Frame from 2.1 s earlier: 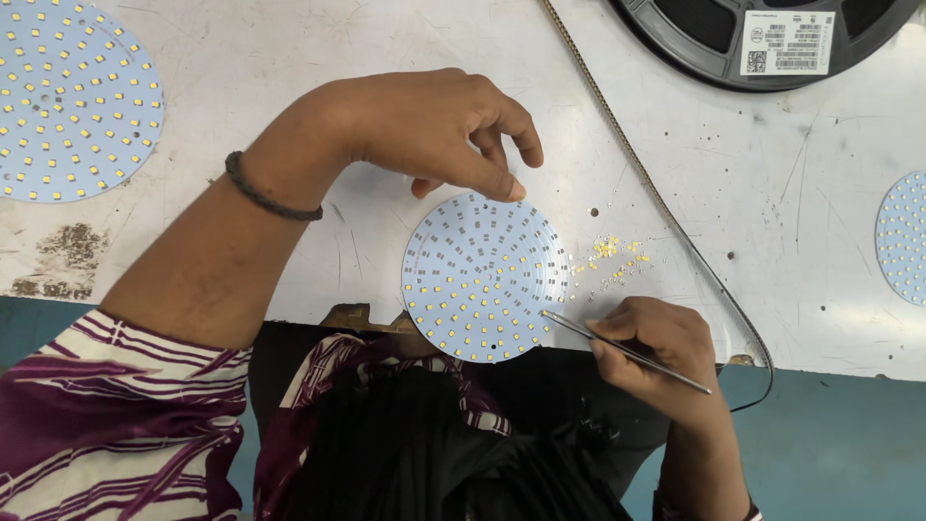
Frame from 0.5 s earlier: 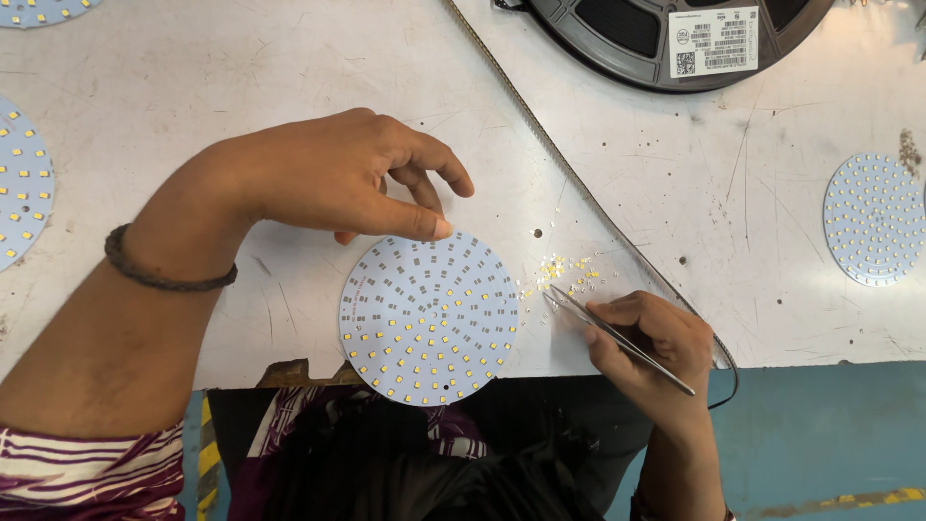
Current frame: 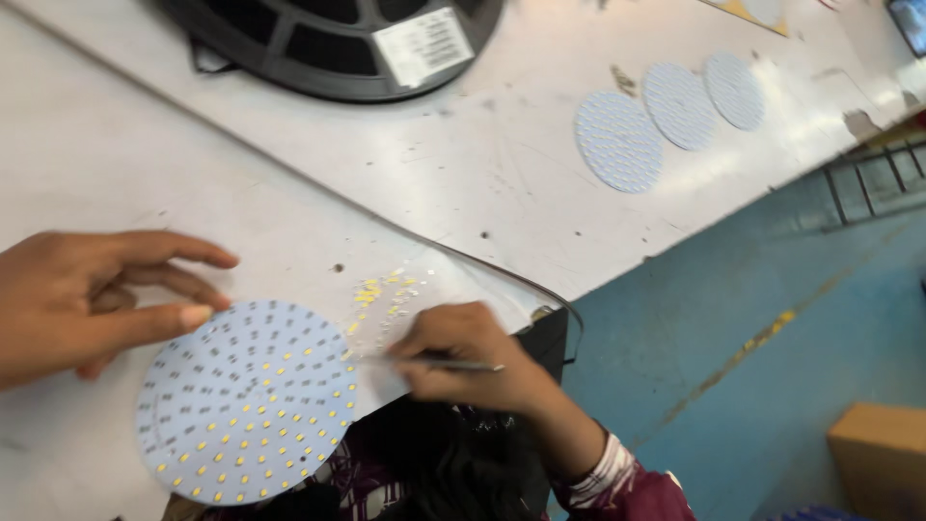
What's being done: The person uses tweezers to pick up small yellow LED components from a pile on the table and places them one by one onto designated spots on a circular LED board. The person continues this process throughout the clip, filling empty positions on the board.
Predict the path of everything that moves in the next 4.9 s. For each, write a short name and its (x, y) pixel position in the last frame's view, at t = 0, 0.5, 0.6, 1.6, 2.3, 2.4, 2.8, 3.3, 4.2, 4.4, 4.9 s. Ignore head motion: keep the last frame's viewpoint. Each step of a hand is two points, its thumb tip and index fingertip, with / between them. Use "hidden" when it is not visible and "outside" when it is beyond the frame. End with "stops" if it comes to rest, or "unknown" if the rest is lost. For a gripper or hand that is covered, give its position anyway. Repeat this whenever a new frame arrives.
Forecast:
metal tweezers: (431, 363) (422, 363) (422, 359) (413, 388) (455, 331) (452, 333) (453, 339) (416, 387) (457, 336) (450, 337) (449, 334)
left hand: (222, 317)/(222, 270) (227, 309)/(225, 268) (231, 308)/(225, 268) (211, 322)/(227, 267) (225, 320)/(239, 264) (222, 320)/(241, 265) (230, 321)/(245, 264) (213, 327)/(234, 268) (223, 318)/(239, 264) stops
right hand: (408, 371)/(406, 356) (400, 374)/(402, 363) (403, 366)/(405, 356) (381, 388)/(389, 374) (425, 328)/(430, 314) (420, 330)/(427, 314) (421, 338)/(428, 324) (387, 392)/(389, 375) (424, 336)/(428, 322) stops

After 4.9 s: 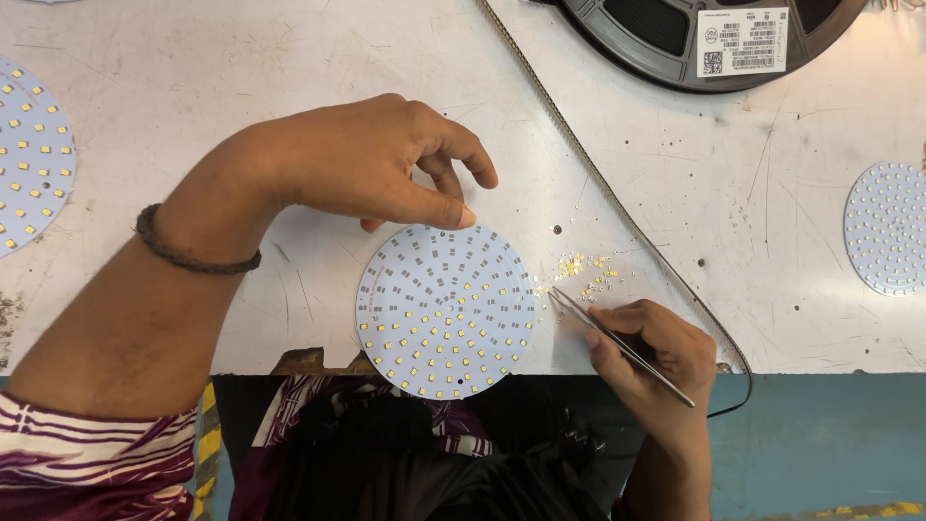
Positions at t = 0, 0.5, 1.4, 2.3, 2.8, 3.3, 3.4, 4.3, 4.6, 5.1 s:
metal tweezers: (622, 347) (617, 348) (576, 391) (620, 348) (612, 346) (608, 354) (604, 352) (587, 302) (591, 308) (584, 305)
partly filled round LED board: (446, 310) (446, 310) (446, 310) (446, 310) (446, 310) (446, 310) (446, 310) (446, 310) (446, 310) (348, 241)
left hand: (468, 225)/(485, 179) (470, 228)/(487, 181) (453, 227)/(475, 179) (465, 222)/(482, 172) (464, 220)/(487, 170) (464, 224)/(484, 174) (464, 224)/(485, 173) (416, 165)/(435, 118) (351, 207)/(351, 161) (377, 281)/(371, 256)
right hand: (588, 331)/(604, 322) (583, 333)/(600, 322) (537, 375)/(557, 369) (586, 326)/(598, 317) (583, 327)/(597, 316) (574, 349)/(584, 339) (568, 348)/(578, 338) (567, 305)/(564, 296) (572, 316)/(566, 304) (566, 316)/(559, 300)

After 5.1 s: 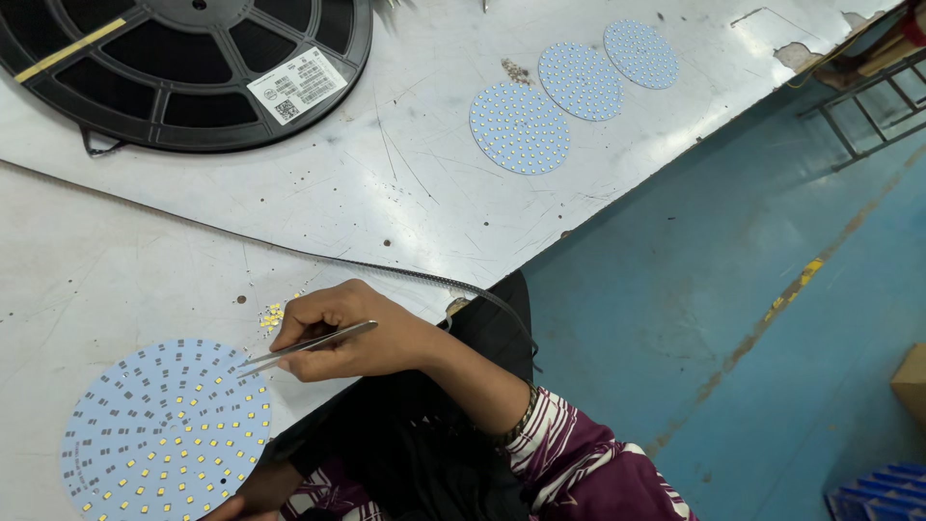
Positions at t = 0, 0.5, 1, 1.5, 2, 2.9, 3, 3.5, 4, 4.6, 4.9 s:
metal tweezers: (307, 347) (301, 357) (354, 311) (368, 310) (396, 369) (364, 249) (323, 225) (332, 268) (314, 258) (298, 260) (325, 242)
partly filled round LED board: (166, 437) (147, 442) (126, 410) (83, 434) stops
left hand: (251, 444)/(243, 426) (234, 459)/(227, 430) outside/(196, 470) outside/(48, 518) outside/(10, 270) (4, 294)/(53, 284) outside/(49, 287) (24, 306)/(74, 287) (31, 311)/(71, 286) (28, 315)/(73, 293) (36, 311)/(70, 293)
right hand: (288, 367)/(286, 358) (288, 380)/(283, 369) (332, 330)/(326, 318) (345, 324)/(340, 314) (378, 389)/(374, 377) (351, 242)/(341, 245) (304, 214)/(295, 221) (321, 273)/(323, 271) (296, 254)/(302, 255) (282, 249)/(282, 257) (321, 222)/(302, 215)

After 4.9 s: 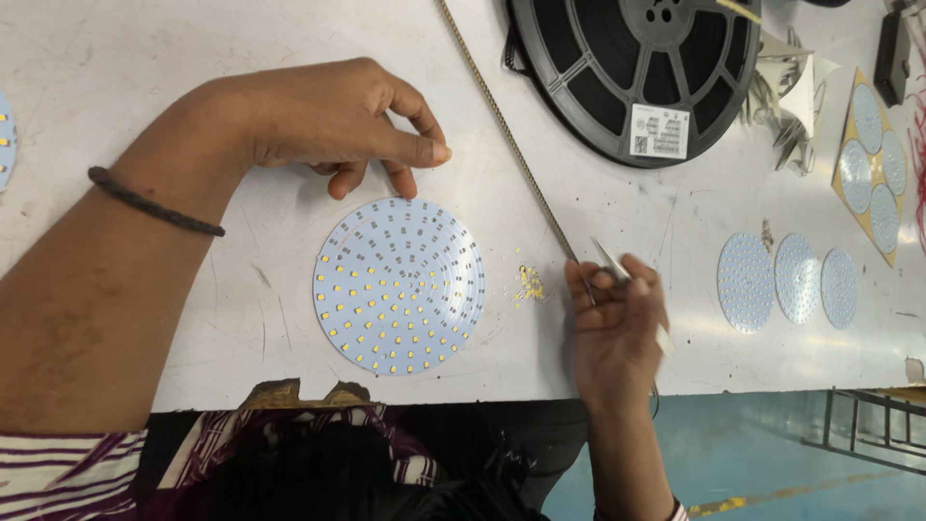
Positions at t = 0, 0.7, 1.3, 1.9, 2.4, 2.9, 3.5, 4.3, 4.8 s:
metal tweezers: (631, 294) (641, 265) (644, 318) (600, 221) (637, 297) (646, 323) (624, 348) (545, 417) (555, 404)
left hand: (445, 166)/(429, 156) (442, 168)/(429, 159) (443, 171)/(429, 162) (445, 172)/(432, 165) (441, 174)/(427, 162) (428, 173)/(424, 159) (442, 180)/(435, 170) (420, 171)/(414, 159) (423, 172)/(415, 166)
right hand: (649, 282)/(630, 261) (591, 279)/(637, 228) (632, 305)/(625, 282) (595, 198)/(564, 190) (656, 291)/(607, 278) (655, 314)/(638, 283) (623, 333)/(604, 310) (516, 394)/(529, 390) (530, 374)/(549, 384)

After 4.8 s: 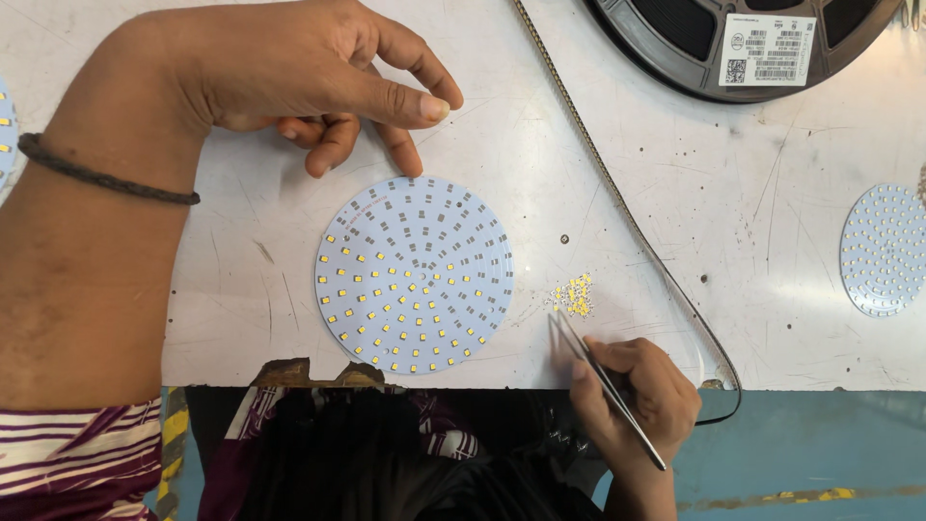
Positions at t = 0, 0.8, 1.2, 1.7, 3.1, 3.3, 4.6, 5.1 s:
metal tweezers: (609, 389) (607, 388) (540, 403) (515, 375) (619, 396) (610, 389) (614, 404) (610, 402)
left hand: (437, 117)/(442, 105) (437, 121)/(437, 95) (444, 127)/(453, 112) (454, 140)/(454, 123) (437, 135)/(448, 121) (444, 135)/(449, 121) (434, 135)/(440, 119) (432, 135)/(442, 115)
right hand: (582, 353)/(605, 365) (575, 358)/(600, 363) (511, 373)/(527, 365) (478, 348)/(494, 331) (590, 356)/(609, 369) (582, 354)/(600, 362) (581, 370)/(603, 369) (580, 365)/(602, 374)

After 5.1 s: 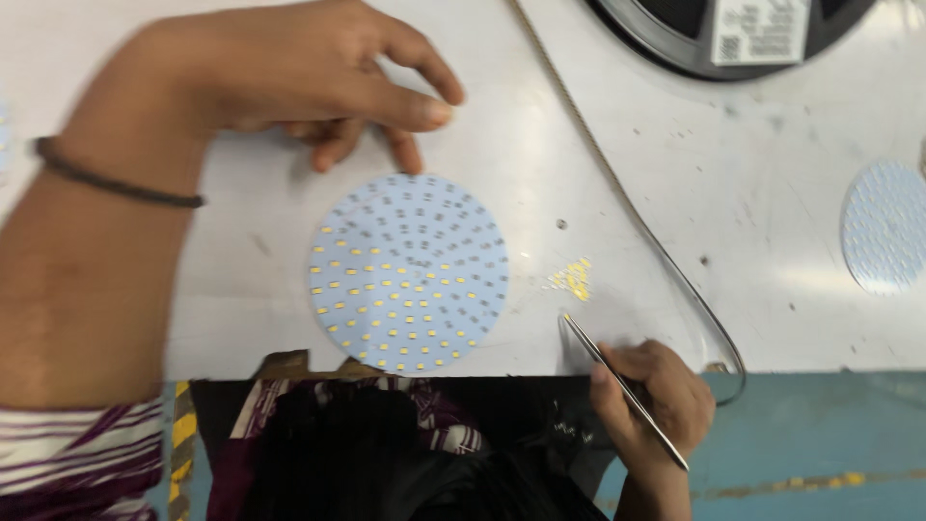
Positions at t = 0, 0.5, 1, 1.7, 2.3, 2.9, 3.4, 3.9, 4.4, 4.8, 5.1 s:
metal tweezers: (625, 391) (549, 360) (668, 359) (615, 378) (608, 370) (567, 391) (621, 374) (616, 364) stops
left hand: (443, 124)/(453, 103) (461, 137)/(461, 122) (456, 141)/(464, 116) (457, 136)/(463, 115) (460, 139)/(470, 114) (457, 135)/(458, 110) stops
right hand: (594, 354)/(616, 363) (509, 342)/(522, 324) (648, 312)/(654, 310) (582, 341)/(597, 342) (570, 339)/(589, 334) (525, 363)/(548, 362) (580, 339)/(595, 338) stops

